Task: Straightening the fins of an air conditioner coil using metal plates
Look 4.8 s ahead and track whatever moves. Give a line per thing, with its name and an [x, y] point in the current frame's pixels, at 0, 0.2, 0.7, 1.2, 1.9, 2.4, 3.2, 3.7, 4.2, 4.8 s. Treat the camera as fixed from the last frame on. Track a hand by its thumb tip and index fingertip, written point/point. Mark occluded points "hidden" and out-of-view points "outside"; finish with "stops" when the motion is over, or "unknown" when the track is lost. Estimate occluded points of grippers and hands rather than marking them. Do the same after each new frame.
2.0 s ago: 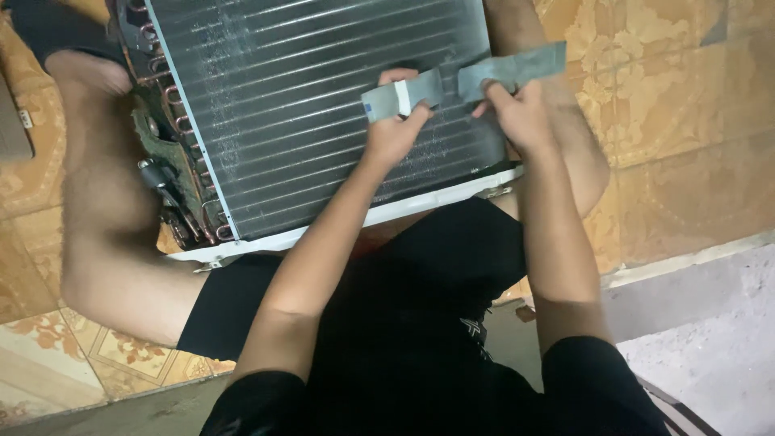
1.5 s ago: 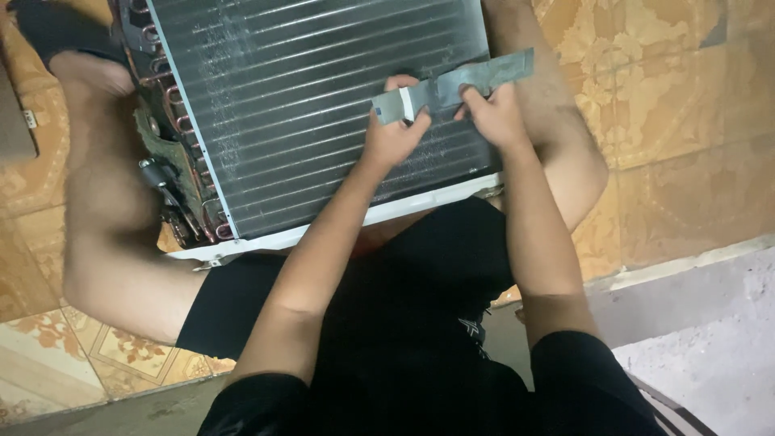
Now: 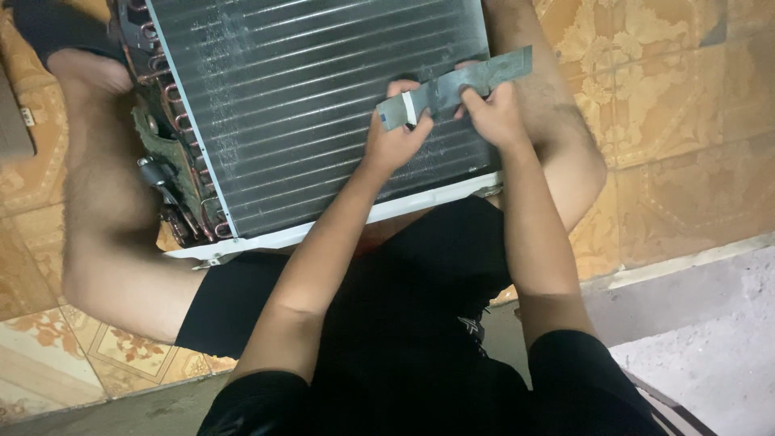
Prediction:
short metal plate with white band: [409, 105] [409, 106] [409, 105] [407, 102] [409, 101] [409, 95] [407, 92] [406, 89] [402, 96] [407, 109]
right hand: [465, 93]/[458, 71] [466, 95]/[457, 73] [461, 96]/[455, 74] [462, 95]/[452, 83] [463, 94]/[454, 77] [460, 94]/[449, 76] [460, 94]/[449, 89] [458, 91]/[446, 76] [479, 94]/[466, 76] [465, 107]/[460, 90]

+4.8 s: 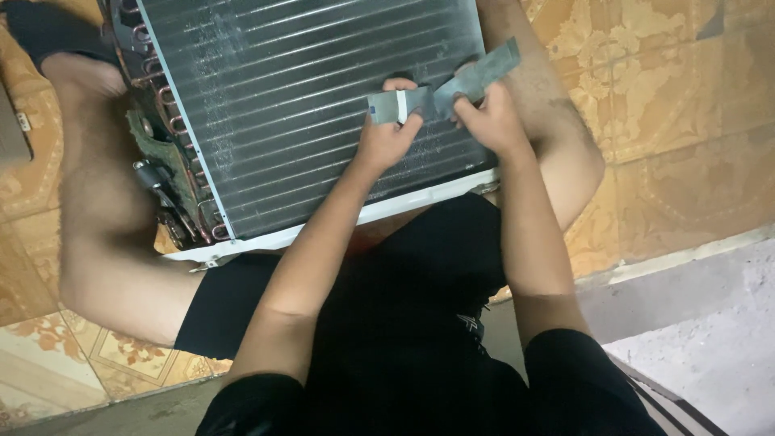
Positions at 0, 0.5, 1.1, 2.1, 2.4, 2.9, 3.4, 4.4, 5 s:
long gray metal plate: [477, 75] [475, 89] [476, 91] [475, 92] [475, 93] [474, 93] [472, 93] stops

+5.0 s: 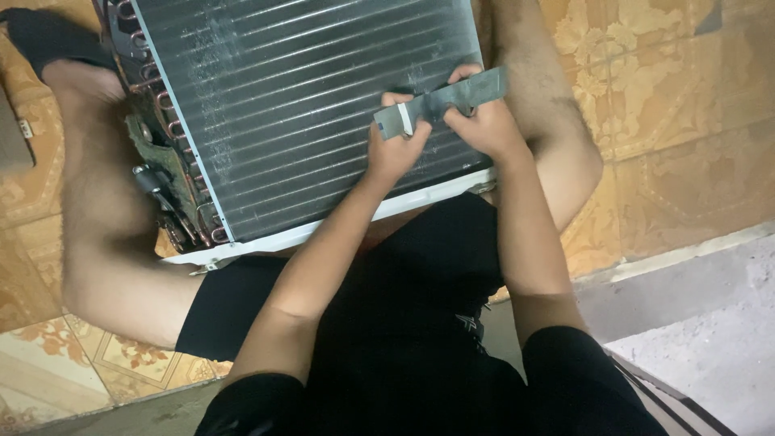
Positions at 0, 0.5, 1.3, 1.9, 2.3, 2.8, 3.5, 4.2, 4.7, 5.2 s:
long gray metal plate: [464, 93] [463, 94] [466, 93] [467, 94] [466, 92] [467, 93] [465, 92] [479, 94] [473, 88] [467, 88]

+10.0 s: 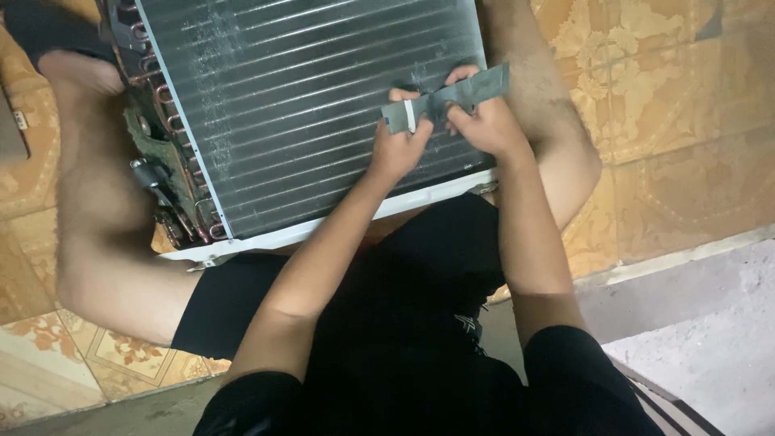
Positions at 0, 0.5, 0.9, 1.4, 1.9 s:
short metal plate with white band: [411, 114] [377, 105] [396, 109] [402, 109] [376, 124]
long gray metal plate: [470, 91] [511, 79] [476, 89] [476, 86] [491, 98]
left hand: [425, 120]/[418, 100] [393, 108]/[385, 87] [412, 107]/[406, 88] [416, 111]/[412, 92] [393, 125]/[392, 107]
right hand: [452, 110]/[450, 85] [484, 86]/[490, 63] [457, 97]/[455, 75] [454, 98]/[454, 74] [461, 108]/[467, 85]

